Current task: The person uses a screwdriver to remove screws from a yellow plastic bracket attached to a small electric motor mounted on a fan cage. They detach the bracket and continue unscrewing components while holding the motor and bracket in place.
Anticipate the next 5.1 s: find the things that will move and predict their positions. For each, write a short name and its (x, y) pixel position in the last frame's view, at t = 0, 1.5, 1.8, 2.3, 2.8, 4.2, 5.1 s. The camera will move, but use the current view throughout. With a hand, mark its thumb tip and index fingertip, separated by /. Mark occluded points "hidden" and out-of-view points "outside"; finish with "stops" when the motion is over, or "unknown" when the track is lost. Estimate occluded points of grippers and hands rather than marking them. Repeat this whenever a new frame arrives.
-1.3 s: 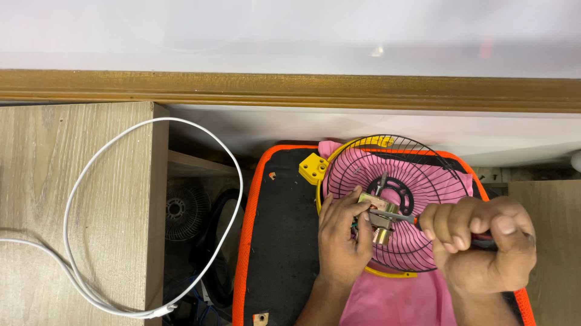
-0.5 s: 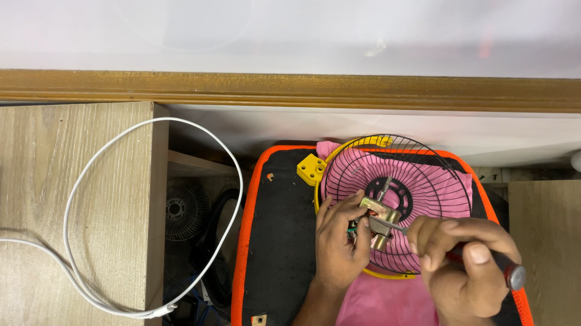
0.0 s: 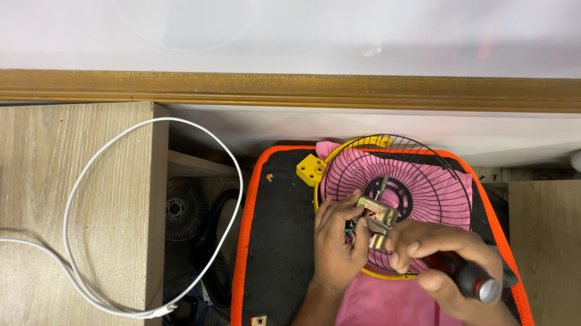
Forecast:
red and black screwdriver: (440, 260) (416, 240) (422, 242) (411, 253) (419, 242) (407, 229) (394, 187)
small metal electric motor: (370, 223) (364, 220) (367, 219) (367, 219) (364, 220) (400, 156) (400, 153)
left hand: (362, 220)/(359, 210) (351, 217)/(349, 209) (354, 217)/(353, 207) (352, 217)/(352, 207) (346, 218)/(348, 207) (370, 229)/(358, 207) (363, 227)/(360, 211)
right hand: (429, 284)/(414, 249) (406, 255)/(409, 221) (397, 248)/(433, 227) (405, 281)/(406, 236) (410, 265)/(409, 221) (423, 201)/(402, 199) (382, 173)/(386, 152)

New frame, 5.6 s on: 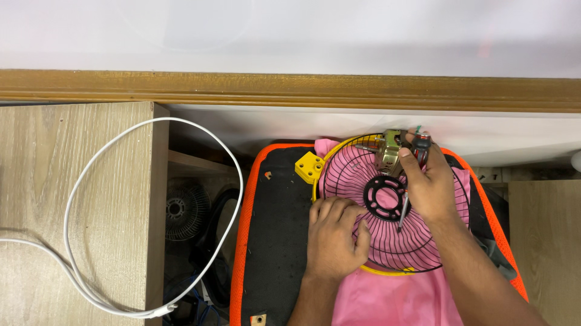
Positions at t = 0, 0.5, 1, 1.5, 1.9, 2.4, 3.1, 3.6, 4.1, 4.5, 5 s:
red and black screwdriver: (413, 172) (421, 187) (415, 208) (409, 212) (434, 203) (468, 201) (453, 189) (446, 190) (447, 200) (452, 217) (456, 214)
small metal electric motor: (399, 153) (388, 159) (374, 178) (372, 176) (374, 177) (371, 177) (370, 177) (364, 181) (361, 189) (364, 207) (369, 207)
round black wire fan cage: (389, 199) (389, 199) (389, 199) (389, 199) (389, 199) (389, 199) (389, 199) (386, 202) (385, 207) (386, 216) (390, 220)
left hand: (364, 224)/(361, 210) (366, 223)/(365, 210) (380, 226)/(348, 183) (384, 205)/(348, 171) (372, 204)/(352, 183) (369, 200)/(350, 186) (362, 192)/(349, 186) (355, 194)/(343, 191) (351, 204)/(340, 200) (351, 224)/(341, 217) (358, 233)/(345, 219)
right hand: (405, 152)/(409, 138) (408, 178)/(402, 167) (398, 203)/(393, 193) (392, 210)/(388, 198) (421, 198)/(414, 195) (493, 192)/(461, 200) (477, 180)/(443, 183) (457, 183)/(435, 184) (445, 199)/(430, 195) (448, 214)/(432, 210) (456, 211)/(438, 210)

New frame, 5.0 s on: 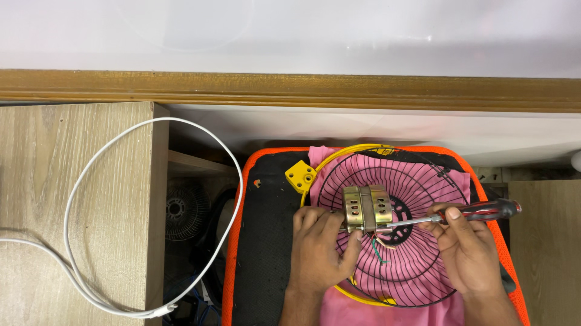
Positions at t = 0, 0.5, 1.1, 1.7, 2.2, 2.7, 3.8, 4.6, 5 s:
red and black screwdriver: (456, 215) (454, 222) (471, 243) (458, 254) (453, 254) (456, 247) (466, 253) (467, 251) (472, 244)
small metal electric motor: (367, 208) (365, 212) (374, 224) (391, 217) (372, 173) stops
yellow plastic bracket with curved arms: (300, 177) (300, 177) (300, 177) (307, 188) (306, 187) (342, 198) (363, 225) (352, 227) (354, 228)
round black wire fan cage: (389, 221) (387, 225) (394, 233) (401, 232) stops
left hand: (357, 234)/(344, 220) (358, 237)/(343, 229) (358, 247)/(350, 237) (312, 236)/(297, 205) (313, 238)/(301, 217) (335, 252)/(335, 223) (371, 254)/(352, 206) (350, 231)/(341, 211) (356, 233)/(351, 208)
right hand: (456, 212)/(438, 211) (455, 219)/(438, 215) (469, 241)/(455, 236) (440, 257)/(433, 253) (437, 256)/(428, 251) (439, 252)/(430, 246) (481, 252)/(440, 254) (489, 252)/(443, 248) (484, 250)/(448, 238)

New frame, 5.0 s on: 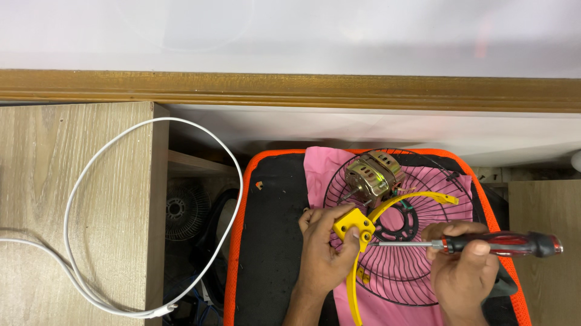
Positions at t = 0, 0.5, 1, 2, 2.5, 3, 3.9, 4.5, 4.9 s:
red and black screwdriver: (472, 244) (468, 222) (436, 199) (422, 198) (423, 203) (423, 201) (423, 203) (420, 192) (418, 194)
right hand: (484, 250)/(449, 238) (445, 210)/(434, 216) (412, 212)/(384, 200) (389, 215)/(370, 202) (378, 218)/(371, 213) (388, 219)/(379, 208) (385, 220)/(378, 214) (381, 216)/(375, 207) (380, 216)/(378, 202)

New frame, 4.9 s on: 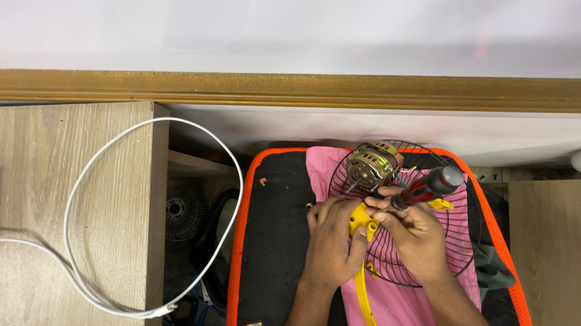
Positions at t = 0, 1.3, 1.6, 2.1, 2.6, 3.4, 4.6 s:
red and black screwdriver: (418, 192) (429, 188) (431, 197) (442, 199) (443, 201) (434, 194) (411, 196)

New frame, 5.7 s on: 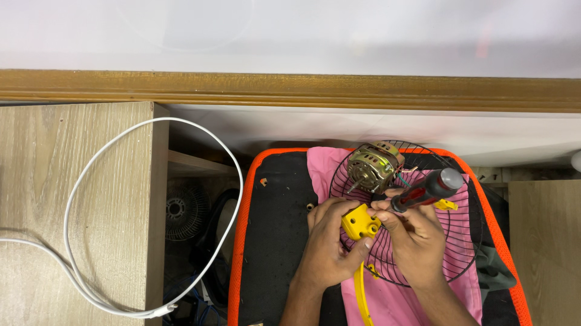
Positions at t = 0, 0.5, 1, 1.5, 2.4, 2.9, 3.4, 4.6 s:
red and black screwdriver: (416, 197) (405, 199) (396, 202) (400, 200) (394, 205) (397, 204) (396, 205) (413, 203)
right hand: (383, 214)/(381, 206) (365, 215)/(362, 210) (358, 219)/(354, 208) (365, 216)/(363, 208) (360, 219)/(361, 209) (365, 217)/(354, 213) (359, 220)/(358, 209) (366, 217)/(371, 200)

